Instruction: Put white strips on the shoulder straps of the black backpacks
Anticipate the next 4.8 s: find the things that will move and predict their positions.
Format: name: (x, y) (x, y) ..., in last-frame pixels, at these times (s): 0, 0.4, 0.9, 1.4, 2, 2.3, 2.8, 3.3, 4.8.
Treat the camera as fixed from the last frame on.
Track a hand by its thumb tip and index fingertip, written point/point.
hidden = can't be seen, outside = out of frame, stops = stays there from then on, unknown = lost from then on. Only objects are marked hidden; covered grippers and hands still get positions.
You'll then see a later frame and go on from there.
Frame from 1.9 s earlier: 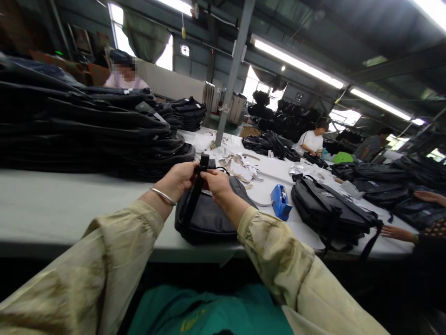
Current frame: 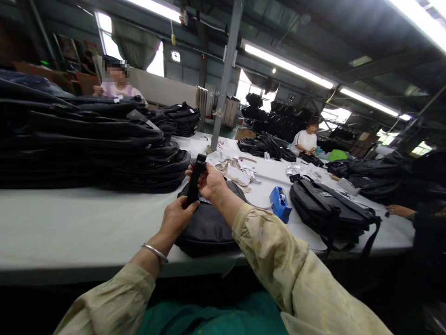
black backpack: (210, 221) (208, 219) (211, 219) (212, 220) (213, 216) (215, 217) (216, 213) (217, 214) (212, 211)
left hand: (198, 202)/(194, 203) (187, 215)/(182, 225) (191, 218)/(182, 223) (190, 214)/(184, 215) (189, 201)/(188, 201) (164, 233)/(163, 216) (185, 248)/(179, 249) (190, 245)/(187, 234) (189, 246)/(187, 246)
right hand: (207, 162)/(195, 164) (211, 157)/(205, 157) (219, 158)/(220, 158) (222, 155)/(221, 152) (212, 160)/(211, 162) (238, 251)/(227, 234) (242, 223)/(234, 220) (221, 240)/(214, 227) (194, 235)/(197, 231)

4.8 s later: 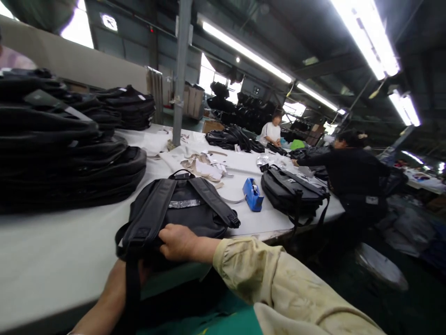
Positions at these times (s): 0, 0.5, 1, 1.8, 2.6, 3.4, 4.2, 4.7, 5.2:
black backpack: (180, 216) (177, 215) (181, 218) (178, 219) (178, 217) (182, 219) (182, 223) (160, 241) (162, 234)
right hand: (158, 248)/(162, 243) (154, 254)/(159, 241) (165, 244)/(158, 234) (150, 248)/(152, 238) (152, 250)/(149, 246) (171, 274)/(166, 270) (226, 212)/(228, 206) (207, 234)/(209, 238) (212, 191)/(213, 195)

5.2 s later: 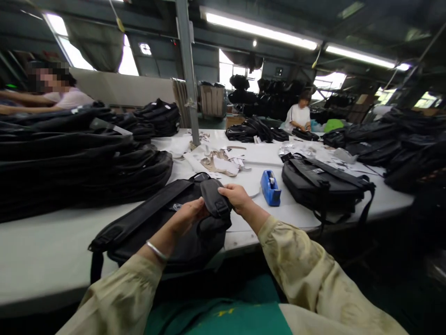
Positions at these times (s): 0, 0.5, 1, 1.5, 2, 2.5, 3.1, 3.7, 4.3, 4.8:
black backpack: (167, 228) (186, 227) (184, 225) (186, 230) (181, 230) (183, 231) (167, 225) (164, 223) (168, 218) (173, 219)
white paper strip: (254, 195) (254, 195) (254, 195) (254, 195) (254, 195) (254, 195) (254, 195) (254, 195) (215, 208) (207, 225)
left hand: (205, 199)/(214, 204) (187, 141)/(202, 147) (185, 139)/(202, 145) (194, 153)/(200, 150) (190, 146)/(199, 145) unknown
right hand: (215, 187)/(218, 190) (206, 200)/(207, 194) (199, 188)/(200, 188) (199, 201)/(197, 211) (201, 210)/(206, 213) (195, 213)/(202, 213) (200, 212)/(201, 202) (205, 216)/(198, 210) (229, 211)/(224, 210) (219, 225)/(220, 227)

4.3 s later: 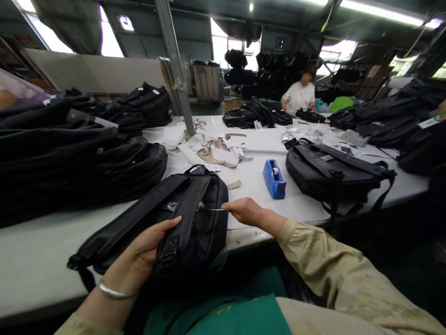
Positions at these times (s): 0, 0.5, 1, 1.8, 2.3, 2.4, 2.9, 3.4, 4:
black backpack: (160, 223) (166, 225) (164, 227) (161, 229) (160, 230) (160, 231) (164, 235) (164, 234) (160, 230)
white paper strip: (213, 208) (204, 231) (203, 228) (201, 223) (184, 229) (184, 230) (187, 233) (186, 234) (180, 231)
left hand: (183, 226)/(192, 225) (182, 214)/(189, 219) unknown
right hand: (230, 210)/(224, 208) (219, 226)/(220, 228) unknown

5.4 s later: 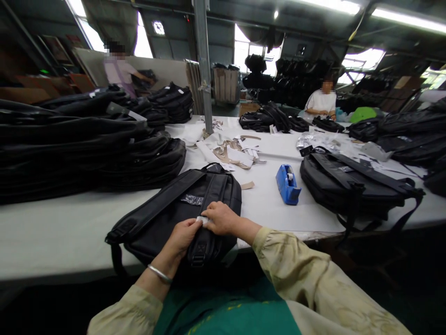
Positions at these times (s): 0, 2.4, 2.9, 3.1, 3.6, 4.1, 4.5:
right hand: (205, 223)/(201, 214) (273, 202)/(278, 205) (211, 220)/(213, 224) (213, 222)/(214, 224) (208, 224)/(217, 225) unknown

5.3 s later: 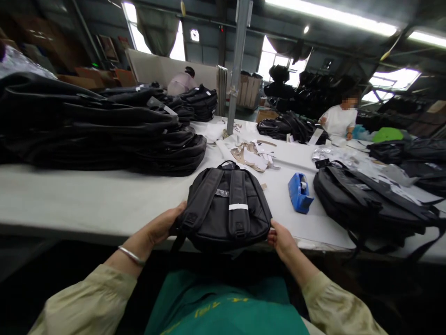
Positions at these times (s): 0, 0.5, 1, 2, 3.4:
black backpack: (226, 207) (243, 202) (240, 202) stops
left hand: (192, 201)/(198, 216) (224, 213)/(221, 222) (226, 204)/(221, 205) (214, 135)/(223, 137) (206, 228)/(208, 226)
right hand: (270, 218)/(268, 225) (233, 223)/(234, 228) (229, 212)/(238, 219) unknown

